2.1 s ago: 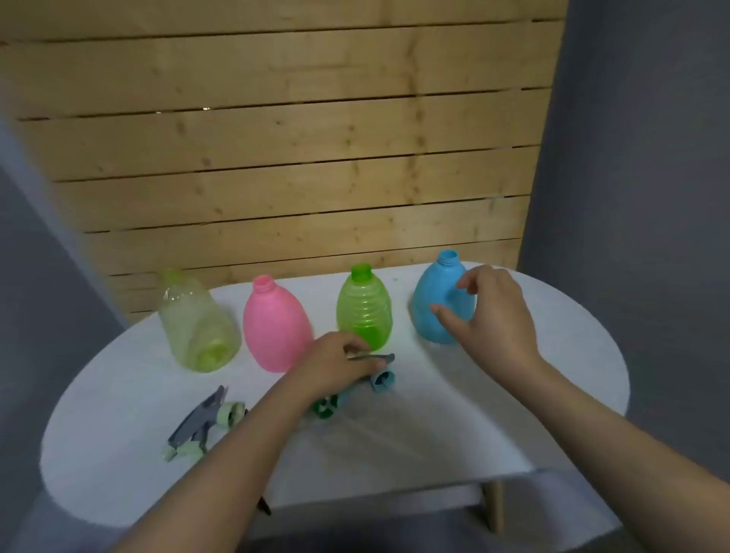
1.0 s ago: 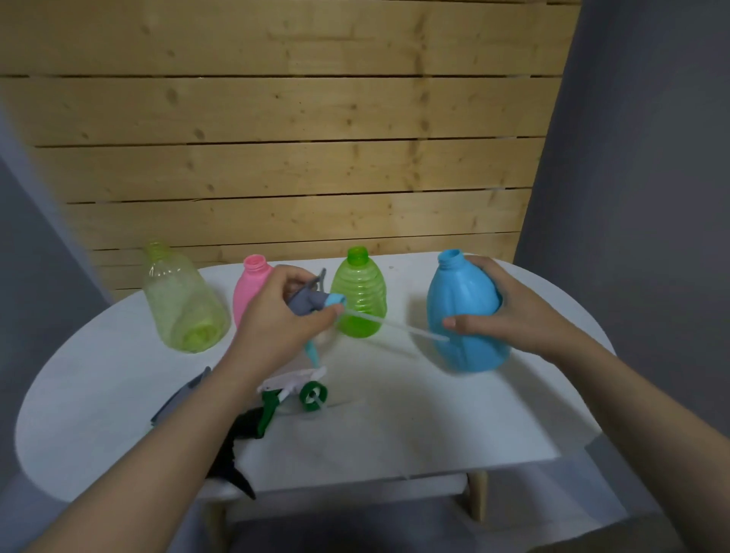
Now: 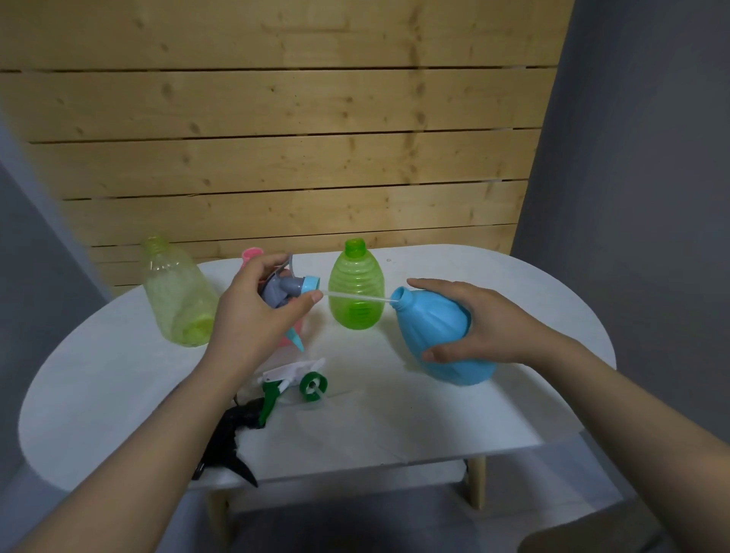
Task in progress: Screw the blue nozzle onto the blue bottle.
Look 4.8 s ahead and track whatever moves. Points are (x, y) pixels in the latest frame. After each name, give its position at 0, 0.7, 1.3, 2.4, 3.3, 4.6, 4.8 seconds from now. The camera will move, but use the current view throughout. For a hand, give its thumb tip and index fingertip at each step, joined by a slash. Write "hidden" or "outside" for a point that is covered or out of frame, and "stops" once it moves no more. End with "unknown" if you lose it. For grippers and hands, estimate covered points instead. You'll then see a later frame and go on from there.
blue bottle: (443, 335) (433, 366) (401, 328) (401, 308) (396, 311) (385, 325) (389, 333)
blue and grey spray nozzle: (281, 290) (340, 328) (307, 329) (301, 321) (302, 320) (293, 322) (296, 325)
left hand: (316, 289)/(290, 253) (375, 345)/(375, 318) (338, 315)/(332, 304) (339, 324)/(329, 305) (339, 339)/(334, 308) (327, 340)/(325, 310) (329, 346)/(328, 313)
right hand: (423, 354)/(406, 279) (407, 374)/(378, 328) (416, 333)/(404, 290) (427, 281)/(416, 267) (434, 306)/(407, 292) (421, 318)/(404, 297) (426, 297)/(398, 319)

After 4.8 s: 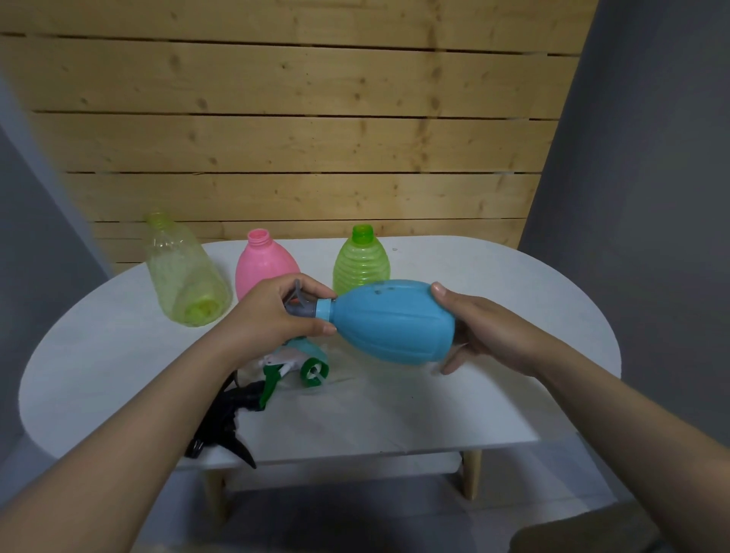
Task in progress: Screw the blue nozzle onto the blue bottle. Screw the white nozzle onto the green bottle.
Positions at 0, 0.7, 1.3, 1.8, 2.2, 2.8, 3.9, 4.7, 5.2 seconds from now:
blue bottle: (395, 322) (396, 309) (396, 303) (401, 310) (392, 311) (392, 298) (433, 326) (449, 269) (449, 267)
blue and grey spray nozzle: (300, 309) (303, 307) (304, 306) (305, 309) (300, 308) (297, 305) (352, 280) (451, 202) (452, 200)
left hand: (332, 332)/(333, 299) (338, 324)/(336, 298) (339, 321)/(335, 296) (342, 330)/(340, 293) (347, 321)/(337, 295) (343, 314)/(333, 293) (385, 302)/(376, 258) (379, 303)/(377, 287) (362, 279)/(365, 270)
right hand: (434, 286)/(403, 308) (440, 276)/(411, 283) (437, 292)/(416, 280) (452, 265)/(412, 299) (437, 291)/(413, 275) (432, 305)/(412, 280) (415, 346)/(414, 283) (442, 270)/(464, 234) (459, 265)/(481, 236)

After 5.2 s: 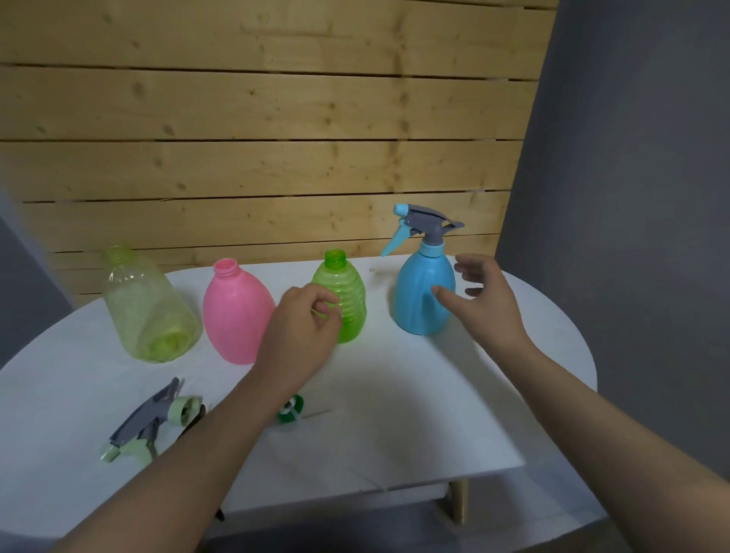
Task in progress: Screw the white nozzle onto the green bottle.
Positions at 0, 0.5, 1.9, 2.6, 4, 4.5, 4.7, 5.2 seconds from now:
green ribbed bottle: (341, 295) (341, 295) (377, 372) (409, 373) (370, 384) (359, 356) (353, 355) (352, 349)
white and green spray nozzle: (286, 409) (286, 409) (258, 398) (187, 353) (265, 371) (255, 363) (247, 364) (247, 363)
left hand: (335, 306)/(339, 296) (362, 294)/(319, 252) (297, 397)/(290, 365) (233, 334)/(218, 311) (318, 373)/(309, 340) (305, 355)/(300, 335) (298, 357)/(294, 332) (295, 357)/(292, 333)
right hand: (434, 287)/(454, 256) (404, 308)/(407, 291) (383, 392)/(376, 323) (428, 396)/(398, 328) (391, 392)/(365, 335) (385, 337)/(372, 316) (386, 329)/(369, 322) (386, 325)/(372, 323)

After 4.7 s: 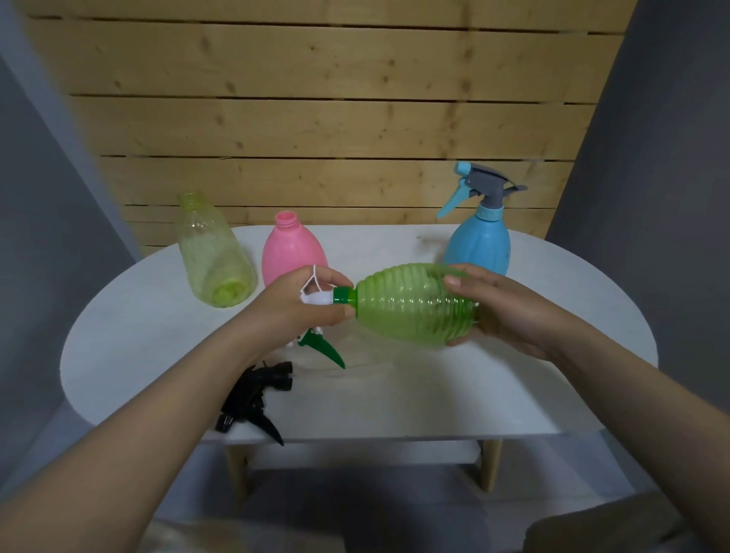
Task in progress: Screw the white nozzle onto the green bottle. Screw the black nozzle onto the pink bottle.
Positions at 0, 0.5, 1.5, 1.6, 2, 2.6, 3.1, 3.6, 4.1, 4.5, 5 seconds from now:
green ribbed bottle: (415, 303) (415, 297) (412, 291) (415, 292) (414, 298) (411, 300) (386, 264) (376, 259) stops
white and green spray nozzle: (317, 301) (316, 300) (311, 293) (314, 292) (313, 294) (357, 222) (384, 194) (376, 194) stops
pink bottle: (293, 251) (293, 251) (293, 251) (293, 251) (293, 251) (293, 251) (293, 251) (293, 251) (293, 251) (283, 263) (288, 304)
left hand: (354, 308)/(351, 284) (351, 307)/(350, 284) (355, 299)/(347, 280) (359, 300)/(346, 283) (357, 303)/(345, 282) (349, 267)/(340, 245) (364, 271)/(362, 256) (341, 267)/(349, 253) (316, 259)/(260, 224) (313, 266)/(274, 231) (320, 287)/(291, 256)
right hand: (443, 285)/(423, 280) (446, 280)/(425, 283) (441, 276)/(420, 273) (442, 271)/(418, 281) (441, 273)/(418, 291) (406, 311)/(414, 275) (376, 279)/(405, 248) (380, 277)/(414, 252) (353, 289)/(366, 279) (339, 292)/(354, 271) (316, 319)/(333, 259)

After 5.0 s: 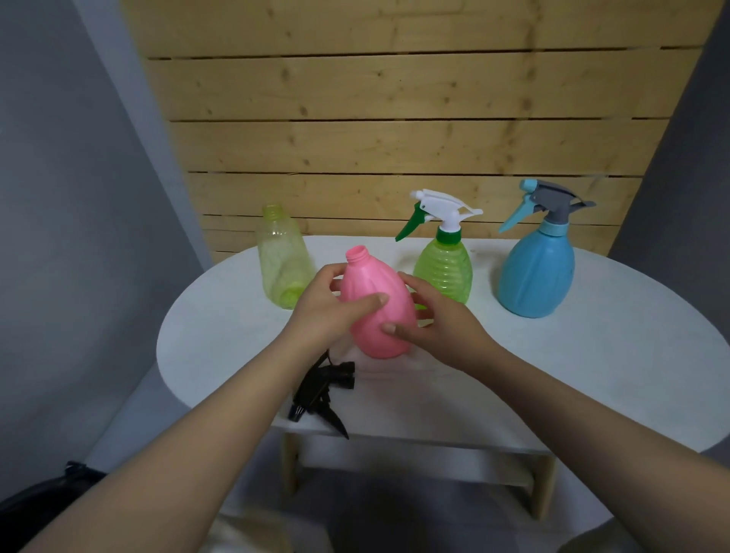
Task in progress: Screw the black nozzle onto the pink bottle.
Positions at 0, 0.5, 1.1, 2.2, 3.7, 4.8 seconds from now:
pink bottle: (378, 304) (413, 346) (444, 353) (505, 336) (469, 335) (448, 321)
black spray nozzle: (318, 388) (318, 388) (332, 376) (323, 305) (359, 331) (347, 327)
left hand: (385, 294)/(356, 265) (350, 319)/(349, 323) (363, 379)/(338, 351) (350, 299)/(329, 263) (396, 323)/(396, 290) (382, 334)/(381, 267)
right hand: (380, 324)/(395, 268) (399, 346)/(406, 277) (432, 345)/(431, 269) (491, 363)/(474, 284) (473, 319)/(456, 285) (488, 284)/(460, 309)

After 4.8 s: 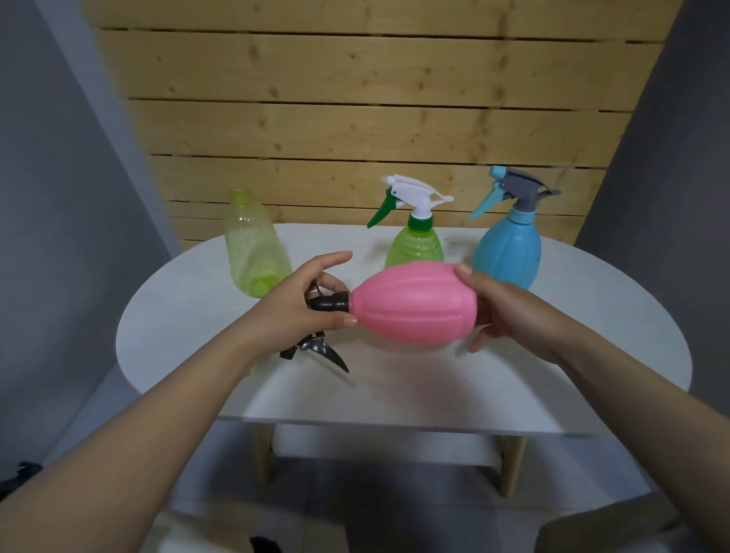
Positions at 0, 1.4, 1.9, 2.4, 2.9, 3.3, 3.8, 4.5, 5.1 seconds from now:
pink bottle: (413, 303) (408, 312) (406, 308) (415, 307) (415, 313) (394, 252) (325, 263) (328, 261) (319, 261)
black spray nozzle: (316, 314) (311, 313) (310, 311) (315, 312) (314, 313) (300, 185) (278, 178) (308, 188) (307, 190)
light green and grey spray nozzle: (264, 339) (264, 339) (264, 339) (264, 339) (264, 339) (264, 339) (264, 339) (264, 339) (226, 331)
left hand: (353, 320)/(353, 253) (346, 321)/(347, 252) (346, 316)/(344, 253) (351, 319)/(353, 255) (353, 316)/(342, 231) (319, 232)/(337, 240) (342, 272)/(303, 234) (343, 276)/(304, 231) (291, 331)/(274, 328)
right hand: (456, 269)/(431, 295) (447, 301)/(431, 308) (453, 286)/(433, 258) (462, 279)/(435, 299) (459, 280)/(435, 307) (438, 261)/(415, 255) (383, 298)/(387, 278) (386, 305)/(383, 296) (331, 309)/(323, 299)

